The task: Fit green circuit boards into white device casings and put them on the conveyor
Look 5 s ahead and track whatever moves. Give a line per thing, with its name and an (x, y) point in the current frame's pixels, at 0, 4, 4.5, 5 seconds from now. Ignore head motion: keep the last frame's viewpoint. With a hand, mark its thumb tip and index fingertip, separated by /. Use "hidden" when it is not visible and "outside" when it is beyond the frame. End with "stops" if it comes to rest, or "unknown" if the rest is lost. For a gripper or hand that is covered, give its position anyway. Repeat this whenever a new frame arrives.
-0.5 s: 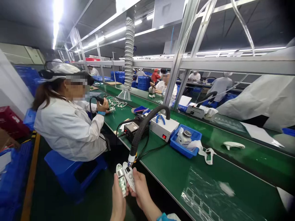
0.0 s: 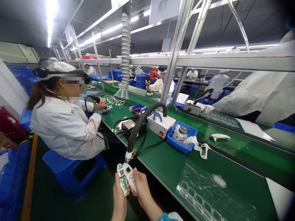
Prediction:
white casing with green circuit board: (122, 179) hidden outside outside
white front cover with buttons: (130, 177) hidden outside outside
right hand: (136, 167)/(129, 179) outside outside outside

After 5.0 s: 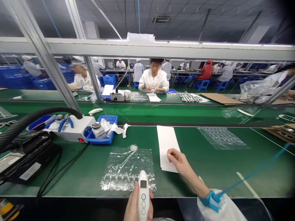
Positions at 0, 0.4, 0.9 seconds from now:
left hand: (139, 180)/(153, 192) (137, 181)/(150, 208) (137, 182)/(152, 201)
right hand: (166, 154)/(169, 158) (146, 184)/(147, 191) (145, 181)/(148, 188)

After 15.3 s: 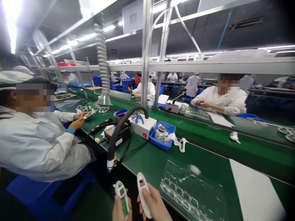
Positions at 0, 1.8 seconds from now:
white front cover with buttons: (144, 195) (149, 211)
right hand: (142, 186)/(138, 190) (155, 197)/(139, 204)

